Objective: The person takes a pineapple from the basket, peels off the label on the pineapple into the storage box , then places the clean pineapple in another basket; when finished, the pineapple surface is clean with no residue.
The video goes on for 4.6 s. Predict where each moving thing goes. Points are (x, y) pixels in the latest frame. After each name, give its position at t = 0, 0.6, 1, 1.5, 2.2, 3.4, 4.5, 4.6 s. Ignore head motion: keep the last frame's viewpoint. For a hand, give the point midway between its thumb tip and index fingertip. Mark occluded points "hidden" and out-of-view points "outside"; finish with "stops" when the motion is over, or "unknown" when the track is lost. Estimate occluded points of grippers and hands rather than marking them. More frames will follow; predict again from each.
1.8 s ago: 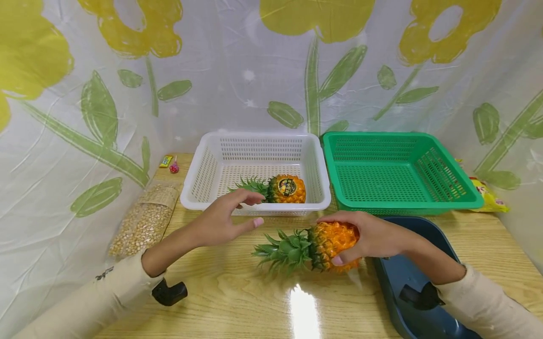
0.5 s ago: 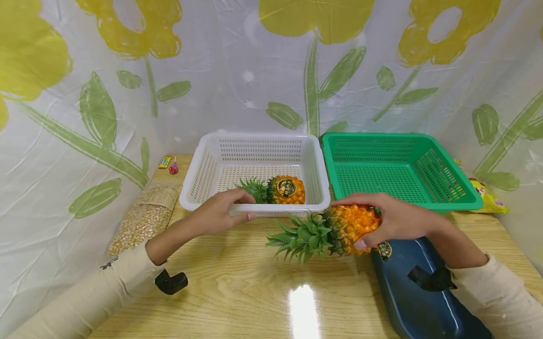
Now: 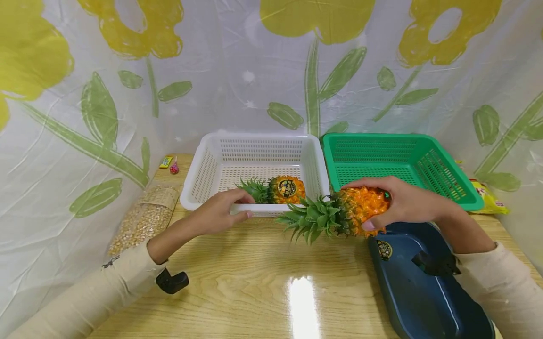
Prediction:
small orange pineapple with green crown: (350, 213) (369, 190) (382, 175) (393, 165) (393, 162) (381, 165) stops
right hand: (345, 205) (362, 180) (377, 167) (388, 159) (391, 157) (376, 159) stops

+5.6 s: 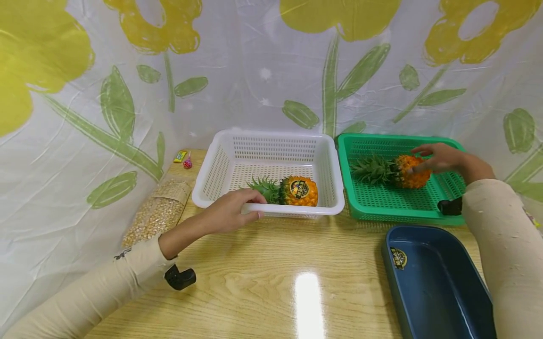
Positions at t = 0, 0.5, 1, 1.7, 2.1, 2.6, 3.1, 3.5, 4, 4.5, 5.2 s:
left hand: (259, 211) (259, 211) (260, 210) (259, 210) (258, 208) (239, 191) (213, 176) (213, 179) stops
right hand: (401, 162) (400, 157) (393, 147) (352, 161) (324, 167) (304, 173) (298, 174) (292, 171) (285, 168) (283, 173) (280, 186)

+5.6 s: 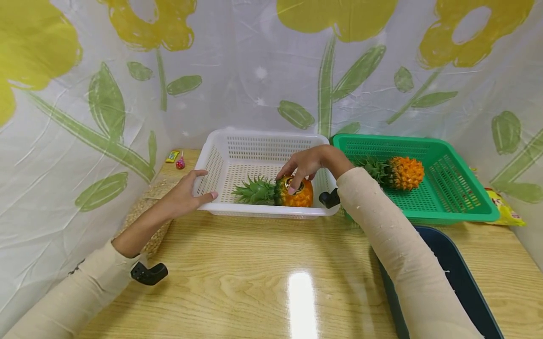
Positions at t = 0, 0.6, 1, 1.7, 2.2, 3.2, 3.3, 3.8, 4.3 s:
small orange pineapple with green crown: (284, 192) (283, 189) (283, 189) (283, 189) (281, 179) (282, 178) (282, 178) (288, 180) (297, 193)
round black and gold label: (294, 186) (290, 176) (290, 175) (290, 174) (290, 166) (294, 165) (295, 165) (302, 168) (313, 181)
right hand: (275, 185) (277, 185) (277, 185) (277, 185) (275, 174) (277, 173) (277, 172) (283, 173) (292, 186)

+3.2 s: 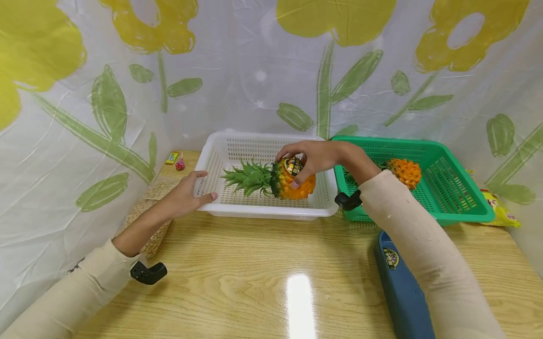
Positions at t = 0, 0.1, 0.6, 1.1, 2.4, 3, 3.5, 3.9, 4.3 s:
small orange pineapple with green crown: (282, 179) (282, 179) (288, 181) (297, 194) (306, 246) (304, 256) stops
round black and gold label: (294, 166) (295, 166) (302, 169) (312, 181) (322, 236) (317, 249) (313, 251) stops
right hand: (276, 174) (276, 173) (282, 174) (291, 187) (301, 239) (297, 250) stops

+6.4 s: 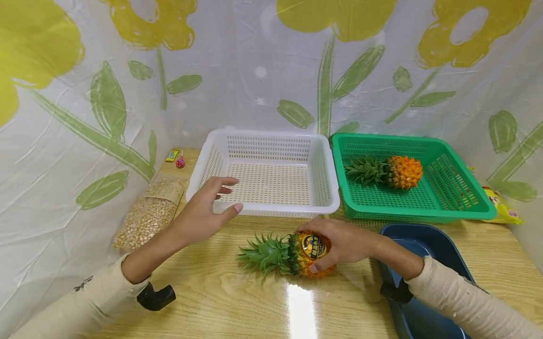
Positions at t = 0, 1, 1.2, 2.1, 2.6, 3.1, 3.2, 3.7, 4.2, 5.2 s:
left hand: (235, 192) (264, 225) (268, 231) (277, 247) stops
right hand: (294, 247) (294, 247) (294, 248) (294, 247) (293, 247) (294, 246) (295, 244) (297, 241) (299, 239) (302, 237)

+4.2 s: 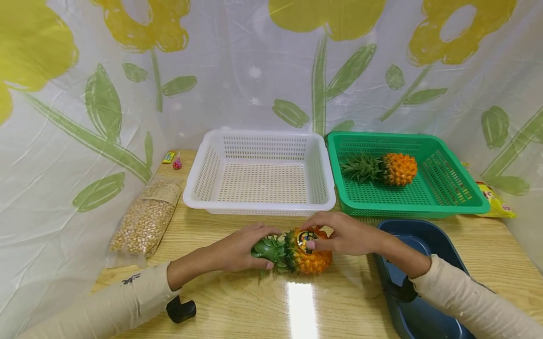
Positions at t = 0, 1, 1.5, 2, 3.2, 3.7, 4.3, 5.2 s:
round black and gold label: (307, 241) (309, 240) (311, 241) (328, 235) (379, 246) (397, 254) (403, 278) (404, 279)
right hand: (296, 237) (299, 235) (302, 240) (319, 234) (367, 239) (386, 247) (393, 272) (391, 274)

